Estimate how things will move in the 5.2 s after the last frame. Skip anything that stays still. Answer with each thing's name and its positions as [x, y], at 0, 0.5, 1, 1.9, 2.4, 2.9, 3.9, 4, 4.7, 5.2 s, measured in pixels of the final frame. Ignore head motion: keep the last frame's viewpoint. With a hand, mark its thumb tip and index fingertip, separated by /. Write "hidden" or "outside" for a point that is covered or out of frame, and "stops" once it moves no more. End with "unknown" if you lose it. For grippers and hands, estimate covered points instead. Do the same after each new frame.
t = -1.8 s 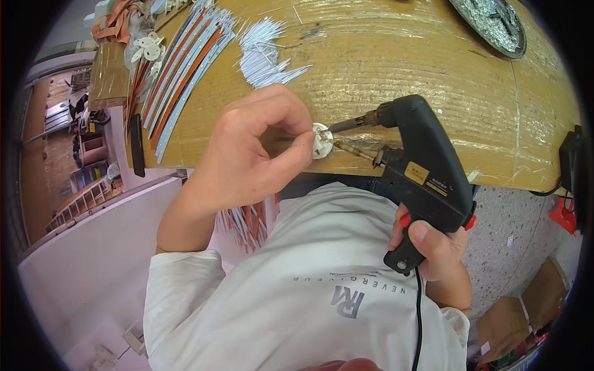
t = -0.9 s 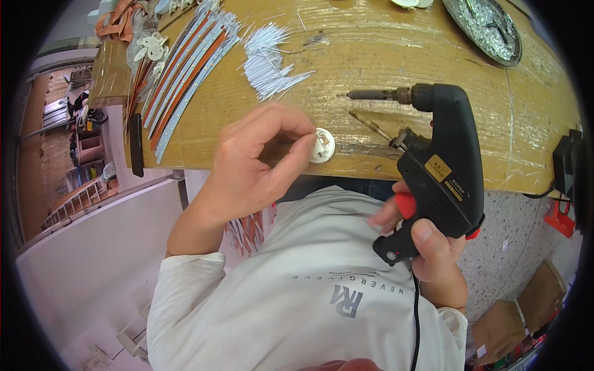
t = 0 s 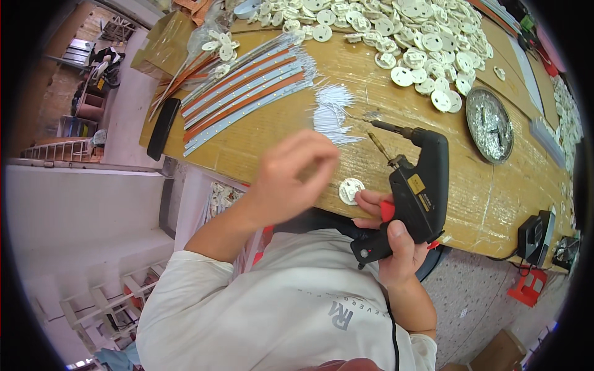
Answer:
black soldering gun with red trigger: [422, 184] [457, 182] [455, 185] [443, 207] [413, 208] [438, 241] [423, 252] [423, 252] [448, 243] [432, 195]
left hand: [335, 165]/[340, 157] [280, 99]/[273, 95] [274, 101]/[267, 100] [348, 237]/[356, 223] [349, 235]/[354, 228] [339, 205]/[344, 205] [340, 208]/[344, 207] stops
right hand: [398, 222]/[389, 187] [432, 214]/[421, 183] [430, 218]/[418, 186] [384, 227]/[401, 196] [368, 232]/[384, 207] [408, 279]/[430, 231] [409, 280]/[414, 260] [409, 281]/[414, 260] [416, 276]/[423, 246] [373, 228]/[387, 198]

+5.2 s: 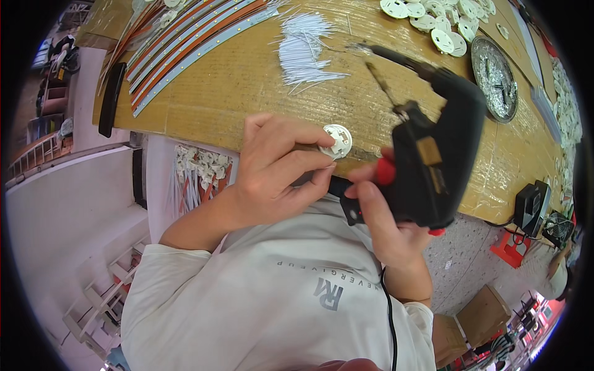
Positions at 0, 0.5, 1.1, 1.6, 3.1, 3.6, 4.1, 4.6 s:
black soldering gun with red trigger: [438, 151] [399, 132] [415, 134] [409, 134] [436, 188] [441, 182] [439, 179] [432, 180]
left hand: [323, 165]/[327, 162] [321, 170]/[324, 166] [322, 151]/[323, 149] [318, 143]/[318, 139] [321, 143]/[321, 139] [315, 141]/[316, 136] stops
right hand: [363, 191]/[380, 151] [343, 170]/[355, 154] [374, 177]/[377, 143] [371, 178]/[368, 149] [411, 233]/[408, 184] [413, 232]/[411, 183] [409, 232]/[413, 181] [409, 228]/[405, 185]

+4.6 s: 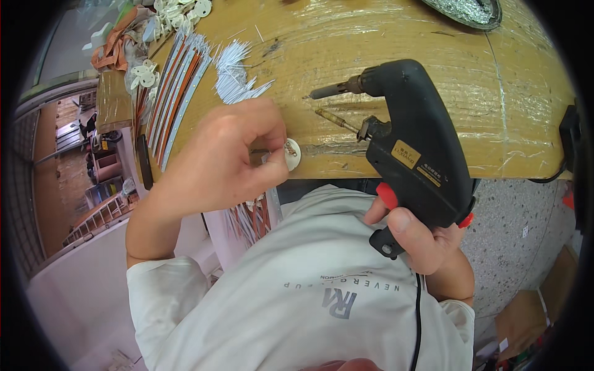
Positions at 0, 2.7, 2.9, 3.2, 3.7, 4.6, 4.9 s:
black soldering gun with red trigger: [418, 149] [389, 186] [395, 185] [408, 177] [432, 163] [406, 126] [424, 128]
round white plastic lamp base: [286, 154] [288, 160] [288, 160] [287, 159] [288, 158] [307, 175] [317, 177]
right hand: [393, 219]/[387, 166] [380, 239]/[381, 235] [383, 240]/[382, 232] [390, 234]/[385, 215] [409, 223]/[400, 187] [332, 205]/[339, 140] [332, 202]/[353, 135]

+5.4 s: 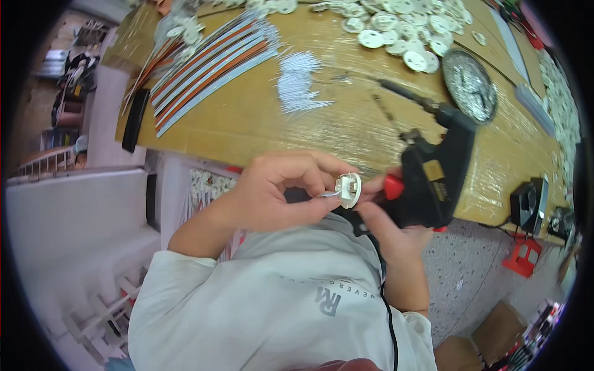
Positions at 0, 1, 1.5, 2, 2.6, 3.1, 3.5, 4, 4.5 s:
black soldering gun with red trigger: [440, 171] [485, 153] [485, 154] [481, 157] [480, 157] [479, 155] [483, 160] [420, 191] [410, 194]
round white plastic lamp base: hidden hidden hidden [351, 101] [331, 143] stops
left hand: [332, 206]/[323, 202] [238, 217]/[229, 211] [379, 50]/[376, 35] [346, 104]/[356, 83] [333, 160]/[330, 138] [309, 119]/[305, 117] [309, 113]/[308, 110] [317, 146]/[316, 142] [317, 146]/[316, 141]
right hand: [365, 207]/[391, 166] [464, 187]/[447, 150] [462, 180]/[450, 143] [455, 184]/[445, 147] [455, 187]/[445, 148] [455, 185]/[443, 148] [456, 189]/[446, 151] [399, 226]/[412, 191] [390, 226]/[395, 205]

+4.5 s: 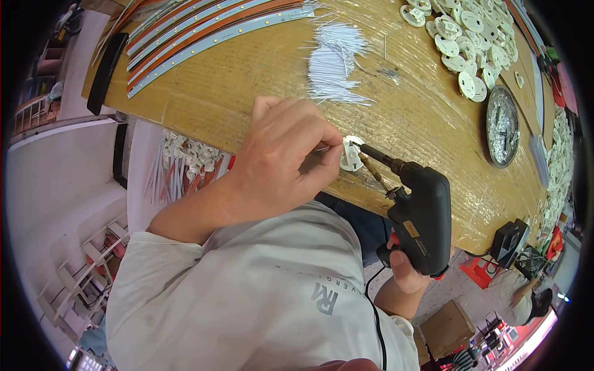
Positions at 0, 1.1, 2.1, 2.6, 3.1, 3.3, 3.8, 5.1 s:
black soldering gun with red trigger: [420, 221] [422, 216] [425, 219] [420, 218] [436, 219] [438, 217] [442, 214] [448, 180]
right hand: [396, 252]/[400, 225] [400, 249]/[403, 221] [402, 250]/[405, 228] [398, 249]/[403, 223] [407, 253]/[409, 228] [411, 252]/[413, 223] [411, 253]/[436, 194] [394, 224]/[382, 156]

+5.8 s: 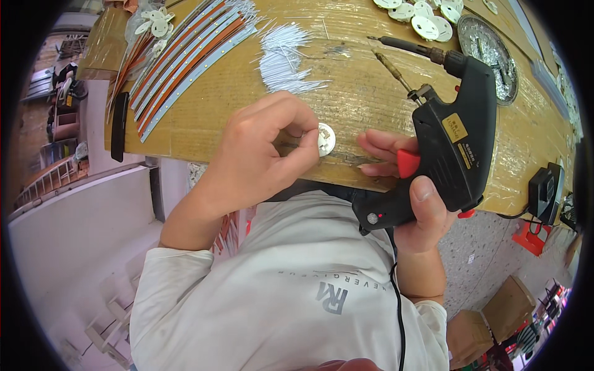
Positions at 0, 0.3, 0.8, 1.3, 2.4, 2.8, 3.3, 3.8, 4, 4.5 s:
black soldering gun with red trigger: [461, 130] [455, 133] [449, 142] [424, 172] [417, 171] [418, 170] [430, 169] [449, 167] [439, 157] [421, 138]
round white plastic lamp base: [321, 139] [321, 141] [321, 142] [322, 143] [322, 143] [322, 143] [322, 143] [326, 146] [330, 151] [330, 150]
left hand: [312, 135]/[311, 133] [312, 136]/[310, 132] [312, 139]/[313, 135] [312, 138]/[313, 136] [312, 138]/[314, 135] [311, 139]/[315, 137] [312, 138]/[315, 136] [315, 139]/[318, 134] [319, 144]/[322, 136] [319, 134]/[322, 127]
right hand: [424, 179]/[398, 129] [416, 185]/[393, 133] [408, 201]/[394, 151] [403, 230]/[410, 178] [403, 227]/[402, 191] [405, 224]/[403, 187] [412, 224]/[418, 175] [417, 223]/[403, 183] [405, 219]/[378, 159] [387, 194]/[369, 148]

